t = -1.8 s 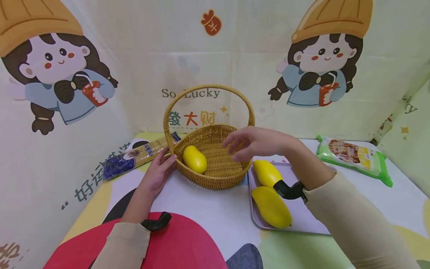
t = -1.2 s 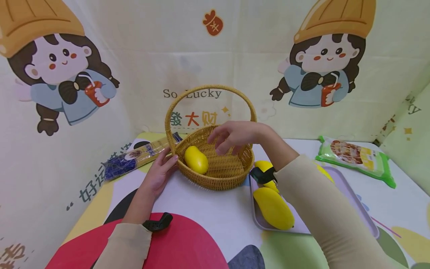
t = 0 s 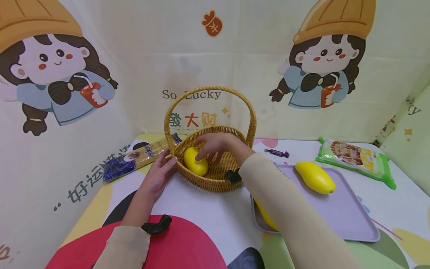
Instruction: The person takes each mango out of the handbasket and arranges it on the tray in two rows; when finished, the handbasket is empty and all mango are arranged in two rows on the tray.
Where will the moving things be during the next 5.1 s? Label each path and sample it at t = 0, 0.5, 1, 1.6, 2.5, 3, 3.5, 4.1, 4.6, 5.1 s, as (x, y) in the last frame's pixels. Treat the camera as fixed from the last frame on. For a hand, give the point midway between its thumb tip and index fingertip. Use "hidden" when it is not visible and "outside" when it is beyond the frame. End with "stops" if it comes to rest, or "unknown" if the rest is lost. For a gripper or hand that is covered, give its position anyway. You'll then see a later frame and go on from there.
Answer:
yellow mango: (196, 161) (194, 162) (195, 164) (196, 165) (200, 161) (207, 152) (215, 153) (226, 152) (236, 155) (253, 160)
right hand: (193, 153) (193, 155) (193, 162) (192, 161) (191, 157) (198, 149) (206, 150) (216, 148) (228, 150) (245, 155)

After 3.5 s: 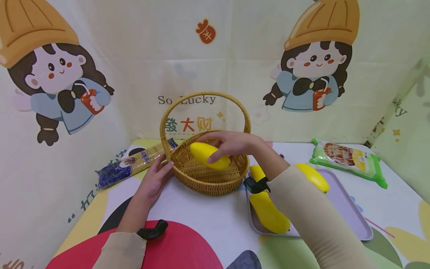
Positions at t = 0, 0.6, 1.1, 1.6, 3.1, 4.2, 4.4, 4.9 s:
yellow mango: (210, 155) (220, 154) (229, 156) (245, 160) (300, 182) (322, 207) (322, 209) (324, 216)
right hand: (201, 152) (210, 151) (222, 152) (239, 157) (295, 177) (315, 202) (314, 205) (317, 211)

